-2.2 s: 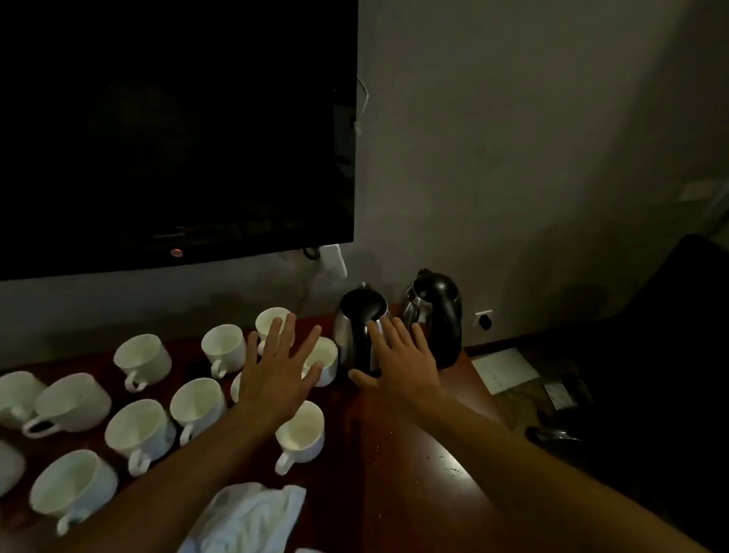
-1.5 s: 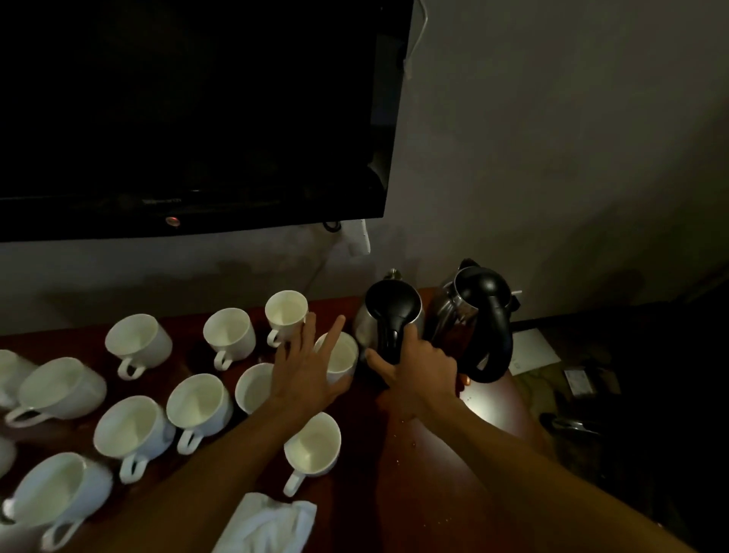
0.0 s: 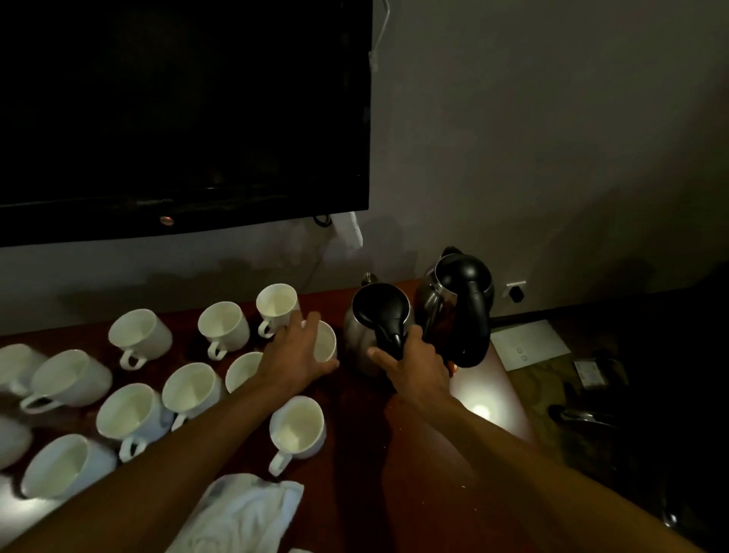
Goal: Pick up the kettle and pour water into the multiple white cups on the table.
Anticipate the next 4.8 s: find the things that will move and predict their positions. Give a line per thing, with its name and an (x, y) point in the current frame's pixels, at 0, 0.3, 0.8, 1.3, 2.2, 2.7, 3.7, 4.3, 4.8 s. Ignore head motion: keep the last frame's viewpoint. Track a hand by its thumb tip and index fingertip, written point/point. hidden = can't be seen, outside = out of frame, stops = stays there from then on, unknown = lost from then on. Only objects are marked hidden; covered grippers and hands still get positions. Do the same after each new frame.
stainless steel kettle with black lid: (377, 326) (393, 356) (436, 424) (473, 500) (481, 521) (465, 525) (432, 539) (437, 544) outside
white cup: (320, 344) (339, 363) (371, 452) (389, 527) (380, 516) (360, 518) (341, 524) stops
left hand: (339, 362)/(319, 317) (360, 383)/(332, 335) (400, 482)/(365, 412) outside/(377, 478) outside/(366, 489) outside/(343, 482) outside/(321, 497) outside/(316, 488) outside/(314, 489)
right hand: (371, 348)/(401, 338) (393, 387)/(423, 372) (441, 472)/(471, 443) outside/(521, 530) outside/(549, 528) (507, 545)/(504, 512) outside/(452, 522) stops

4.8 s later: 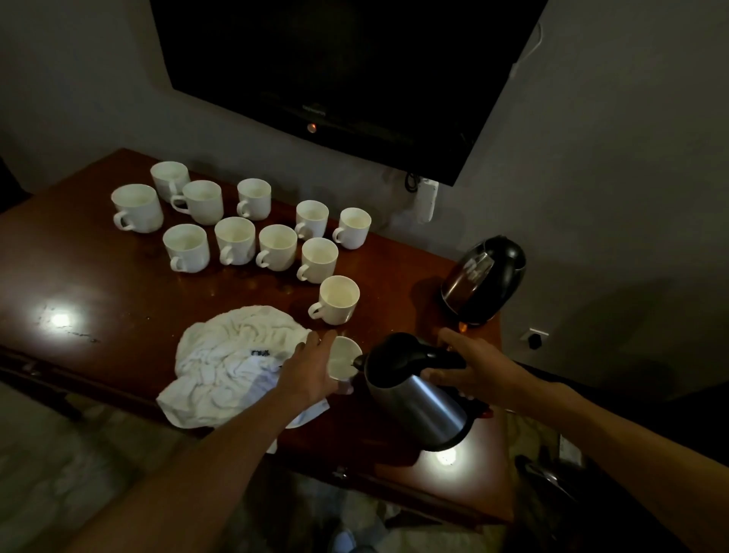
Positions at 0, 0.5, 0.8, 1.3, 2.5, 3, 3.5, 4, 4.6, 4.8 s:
stainless steel kettle with black lid: (416, 389) (417, 383) (414, 383) (412, 387) (405, 379) (408, 352) (407, 317) (393, 299) stops
left hand: (354, 388)/(335, 334) (356, 390)/(335, 333) (354, 392)/(335, 332) (353, 391)/(332, 332) (337, 371)/(313, 320) (342, 316)/(322, 284) (325, 303)/(311, 271) (324, 275)/(318, 251) stops
right hand: (424, 371)/(436, 359) (422, 360)/(434, 349) (417, 360)/(429, 348) (418, 366)/(431, 354) (422, 368)/(435, 360) (424, 337)/(443, 334) (415, 303)/(430, 297) (398, 284)/(409, 276) stops

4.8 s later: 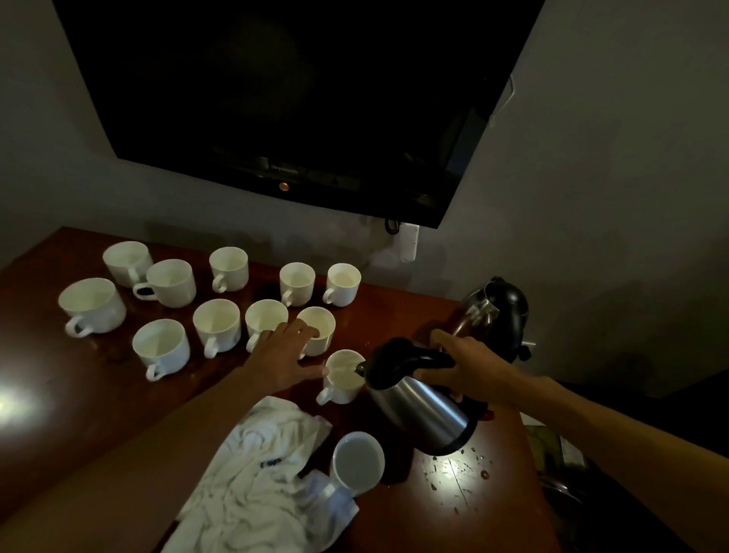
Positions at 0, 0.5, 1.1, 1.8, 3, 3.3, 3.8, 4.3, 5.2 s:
stainless steel kettle with black lid: (418, 395) (419, 392) (419, 387) (421, 389) (419, 388) (421, 383) (425, 387) (427, 365) (403, 288)
left hand: (329, 368)/(315, 334) (333, 367)/(319, 333) (333, 365)/(320, 331) (336, 365)/(323, 331) (333, 363)/(319, 329) (332, 359)/(321, 321) (334, 365)/(318, 327) (336, 348)/(323, 309) (338, 275)/(329, 249)
right hand: (417, 373)/(426, 359) (417, 369)/(425, 352) (415, 366)/(423, 347) (416, 366)/(425, 352) (422, 364)/(429, 350) (425, 361)/(434, 347) (429, 364)/(438, 349) (431, 341)/(450, 335) (409, 271)/(425, 271)

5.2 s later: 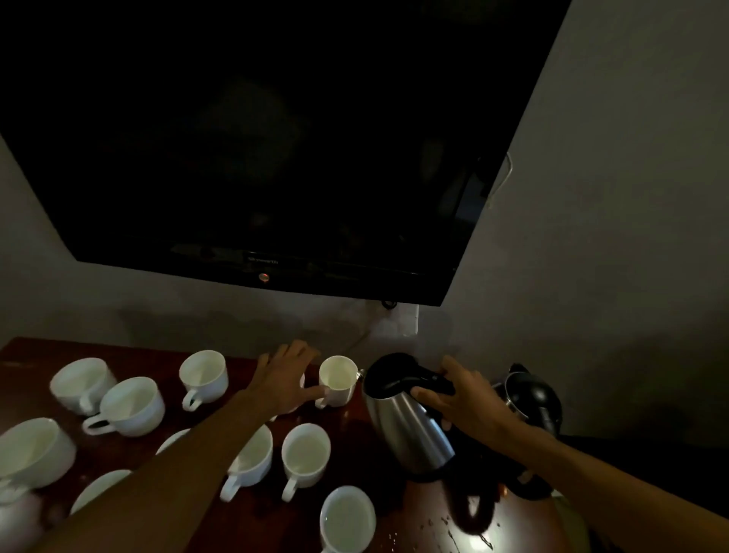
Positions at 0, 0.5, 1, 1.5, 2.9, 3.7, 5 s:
stainless steel kettle with black lid: (409, 414) (396, 396) (389, 381) (389, 382) (389, 385) (388, 388) (384, 388)
left hand: (329, 387)/(318, 350) (326, 384)/(316, 347) (335, 384)/(328, 344) (335, 385)/(329, 346) (334, 390)/(329, 355) (325, 390)/(322, 353) (316, 393)/(312, 357)
right hand: (415, 391)/(434, 386) (394, 370)/(412, 365) (384, 356)/(398, 349) (381, 356)/(397, 348) (382, 359)/(396, 351) (377, 359)/(393, 352) (373, 358)/(388, 352)

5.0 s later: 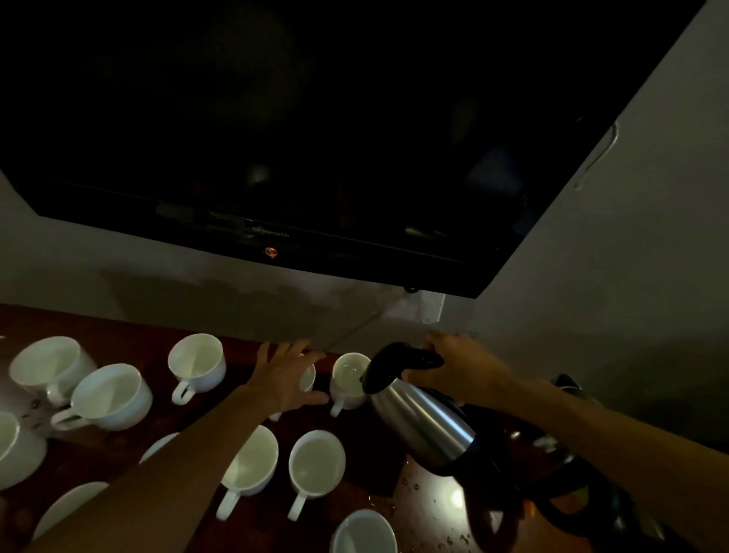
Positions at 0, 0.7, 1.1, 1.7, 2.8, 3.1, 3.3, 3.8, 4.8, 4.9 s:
stainless steel kettle with black lid: (418, 407) (420, 413) (426, 432) (419, 511) (405, 498) (404, 493) (404, 489) (410, 482) (404, 492) (403, 494)
left hand: (329, 393)/(323, 348) (322, 392)/(317, 346) (323, 399)/(319, 347) (303, 448)/(297, 382) (281, 470)/(274, 402) (280, 466)/(274, 402) (279, 459)/(275, 398) (276, 459)/(272, 397) (267, 462)/(266, 401) (267, 464)/(266, 403)
right hand: (405, 367)/(425, 362) (412, 377)/(427, 368) (425, 402)/(448, 391) (410, 476)/(426, 434) (380, 469)/(372, 406) (377, 469)/(378, 413) (377, 466)/(379, 410) (378, 454)/(383, 410) (365, 463)/(366, 415) (364, 464)/(365, 418)

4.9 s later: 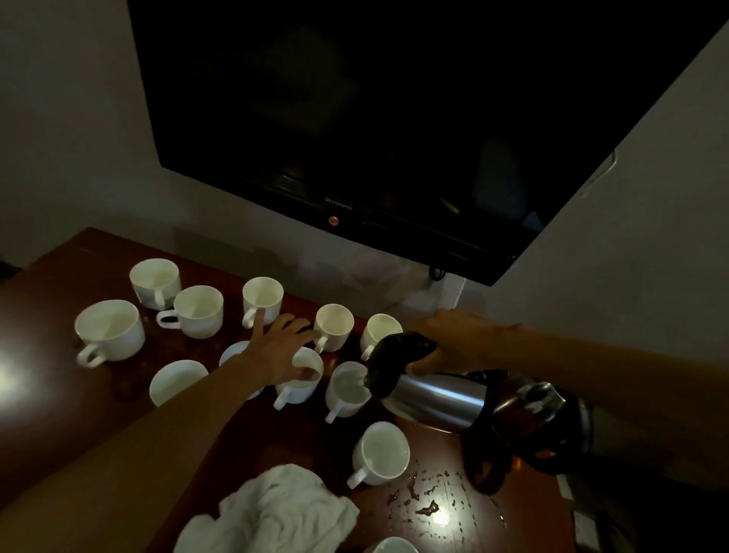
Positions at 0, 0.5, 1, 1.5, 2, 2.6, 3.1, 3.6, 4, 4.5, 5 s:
stainless steel kettle with black lid: (429, 389) (430, 386) (430, 381) (427, 380) (429, 388) (439, 373) (426, 318) (410, 306) (402, 300) (397, 299) (391, 294)
left hand: (319, 372)/(320, 331) (324, 375)/(327, 334) (321, 377)/(325, 337) (316, 377)/(320, 337) (318, 373)/(322, 334) (332, 357)/(334, 317) (327, 320)/(324, 284) (326, 321)/(323, 288) (314, 323)/(313, 286) stops
right hand: (404, 362)/(405, 337) (403, 364)/(401, 338) (401, 361)/(401, 338) (398, 358)/(399, 334) (415, 361)/(421, 346) (435, 340)/(451, 330) (411, 286)/(425, 272) (386, 280)/(394, 266) (375, 278)/(380, 264) (367, 279)/(374, 268) (360, 280)/(364, 267)

